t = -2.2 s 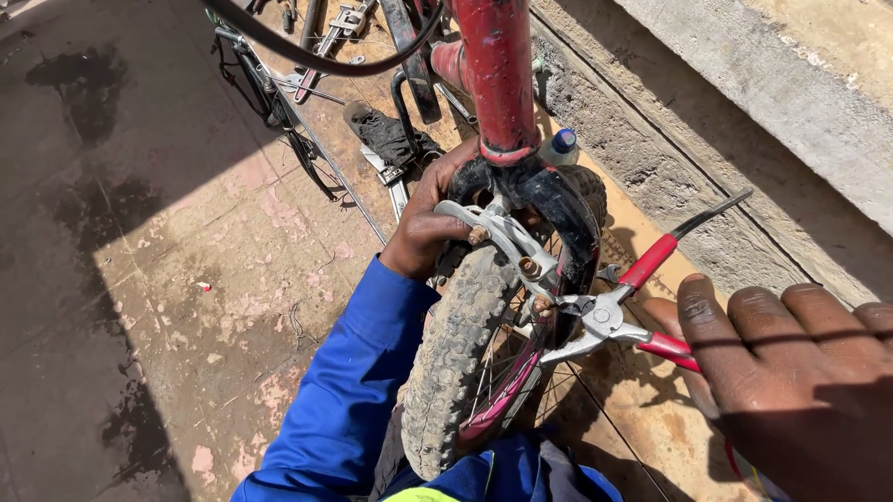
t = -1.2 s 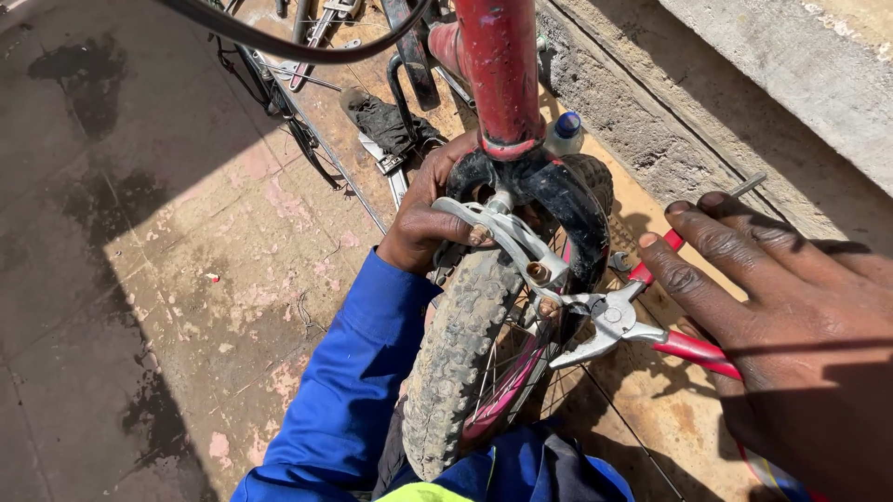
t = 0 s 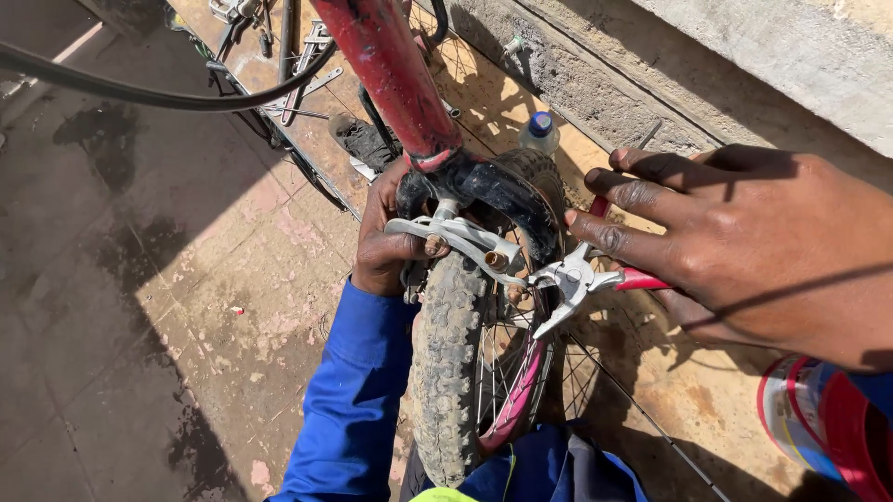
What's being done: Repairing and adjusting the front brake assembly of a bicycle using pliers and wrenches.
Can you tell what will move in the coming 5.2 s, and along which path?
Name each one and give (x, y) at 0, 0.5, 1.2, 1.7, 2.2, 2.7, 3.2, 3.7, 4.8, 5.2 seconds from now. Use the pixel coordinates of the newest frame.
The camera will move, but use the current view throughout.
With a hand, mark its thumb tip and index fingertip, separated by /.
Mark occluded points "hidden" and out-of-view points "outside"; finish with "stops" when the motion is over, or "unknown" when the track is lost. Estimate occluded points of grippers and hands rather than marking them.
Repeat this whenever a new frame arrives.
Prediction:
red-handled pliers: (586, 276) (573, 300) (632, 277) (724, 328) (609, 419) (578, 377) (585, 350) (587, 341) (606, 329) (607, 327)
small red bicycle with pink rim: (460, 202) (453, 217) (448, 218) (458, 204) (433, 244) (433, 245) (442, 215) stops
left hand: (429, 254)/(447, 161) (418, 244)/(433, 166) (421, 252)/(443, 174) (441, 241)/(440, 170) (436, 254)/(413, 212) (441, 317)/(412, 222) (454, 348)/(422, 221) (432, 355)/(424, 231) (470, 348)/(417, 243) (473, 343)/(414, 241)
right hand: (673, 268)/(590, 215) (686, 364)/(619, 306) (690, 311)/(660, 273) (700, 381)/(693, 349) (531, 474)/(596, 404) (484, 423)/(561, 352) (504, 418)/(577, 355) (520, 428)/(583, 361) (560, 420)/(600, 329) (559, 423)/(595, 328)

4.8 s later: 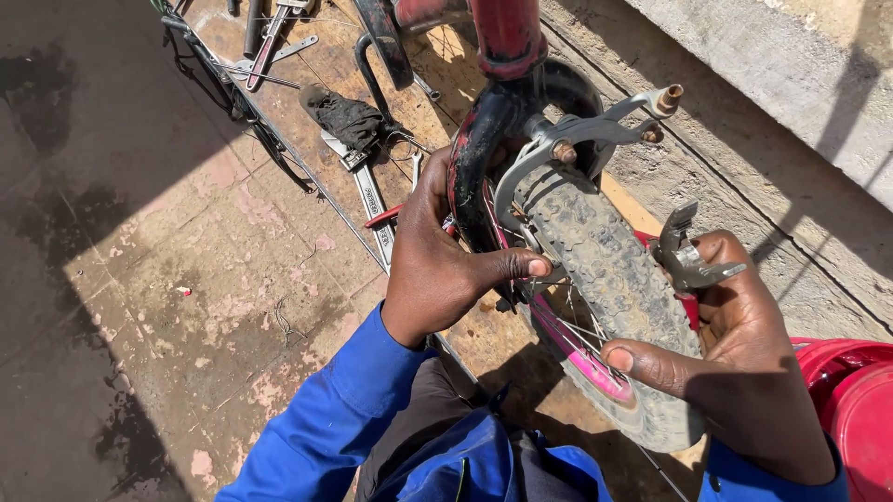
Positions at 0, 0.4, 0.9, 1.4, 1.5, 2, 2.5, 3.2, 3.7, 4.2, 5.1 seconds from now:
red-handled pliers: (681, 268) (688, 262) (699, 260) (660, 245) hidden hidden hidden hidden hidden hidden hidden
left hand: (551, 272)/(501, 147) (554, 267)/(495, 145) (551, 276)/(506, 154) (542, 275)/(507, 162) (542, 271)/(506, 160) (538, 274)/(509, 161) (528, 277)/(500, 159) (528, 276)/(495, 154) (532, 279)/(496, 153) (523, 280)/(492, 161) (534, 305)/(505, 171)
right hand: (622, 368)/(670, 270) (625, 369)/(670, 266) (659, 347)/(697, 271) (698, 308)/(697, 289) (696, 309)/(693, 293) (678, 275)/(664, 265) (657, 77)/(668, 39) (633, 67)/(674, 51) (661, 57)/(683, 77) (667, 153)/(682, 144) (672, 229)/(664, 228)

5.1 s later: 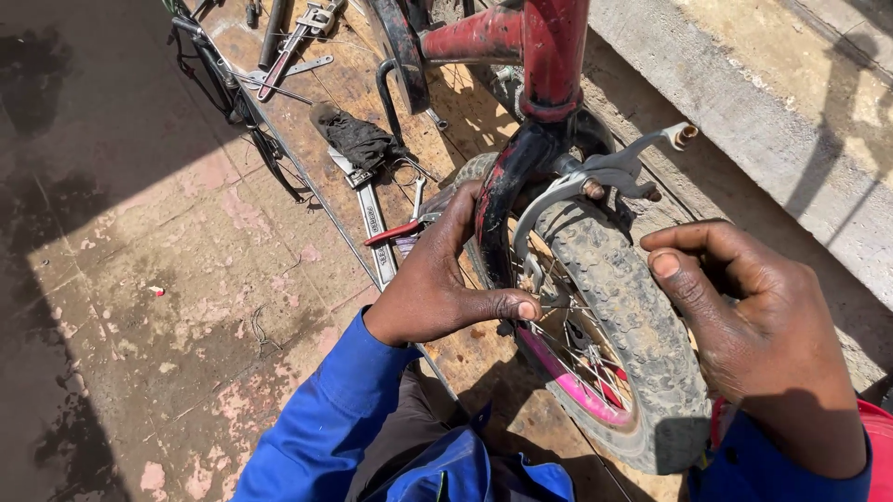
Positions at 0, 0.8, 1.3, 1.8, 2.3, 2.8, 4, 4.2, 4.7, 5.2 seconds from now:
small red bicycle with pink rim: (553, 165) (548, 151) (567, 156) (556, 158) (554, 144) (519, 146) (473, 154) (509, 158) (563, 154) (512, 136)
left hand: (538, 314)/(522, 190) (555, 293)/(520, 174) (559, 314)/(530, 181) (554, 300)/(525, 200) (583, 263)/(542, 165) (554, 253)/(520, 127) (475, 268)/(449, 172) (510, 265)/(482, 152) (528, 159)/(530, 117) (492, 136)/(507, 105)
right hand: (664, 258)/(656, 257) (597, 338)/(670, 269) (613, 345)/(682, 269) (622, 368)/(673, 218) (638, 343)/(670, 257) (609, 354)/(640, 263) (642, 307)/(633, 284) (617, 340)/(639, 299) (529, 350)/(611, 317) (570, 352)/(603, 322)

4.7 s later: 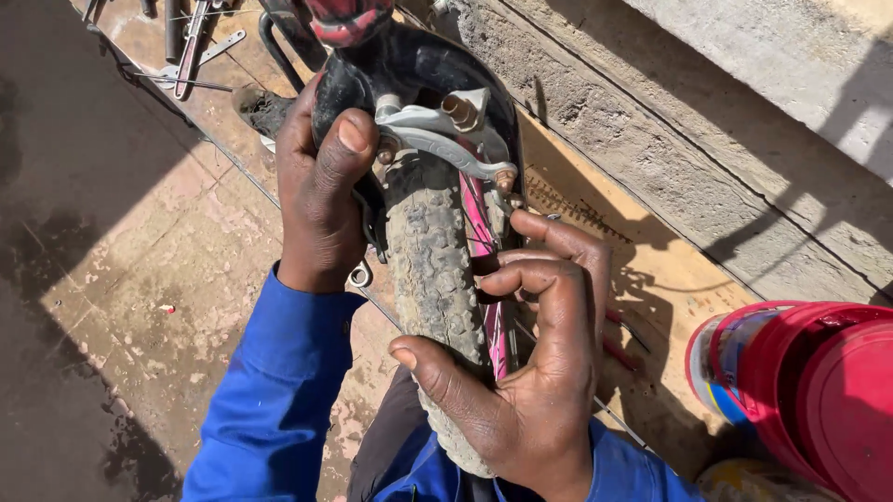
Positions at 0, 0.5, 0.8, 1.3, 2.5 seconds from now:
red-handled pliers: (618, 342) (618, 342) (581, 300) (609, 297) (620, 245)
small red bicycle with pink rim: (391, 112) (352, 102) (397, 102) (400, 108) (401, 113)
left hand: (356, 127)/(372, 73) (308, 109)/(346, 64) (358, 117)/(378, 71) (366, 121)/(384, 65) (366, 132)/(379, 73)
right hand: (399, 352)/(486, 295) (468, 338)/(508, 293) (600, 331)/(621, 301) (596, 326)/(598, 334) (647, 336)/(649, 296)

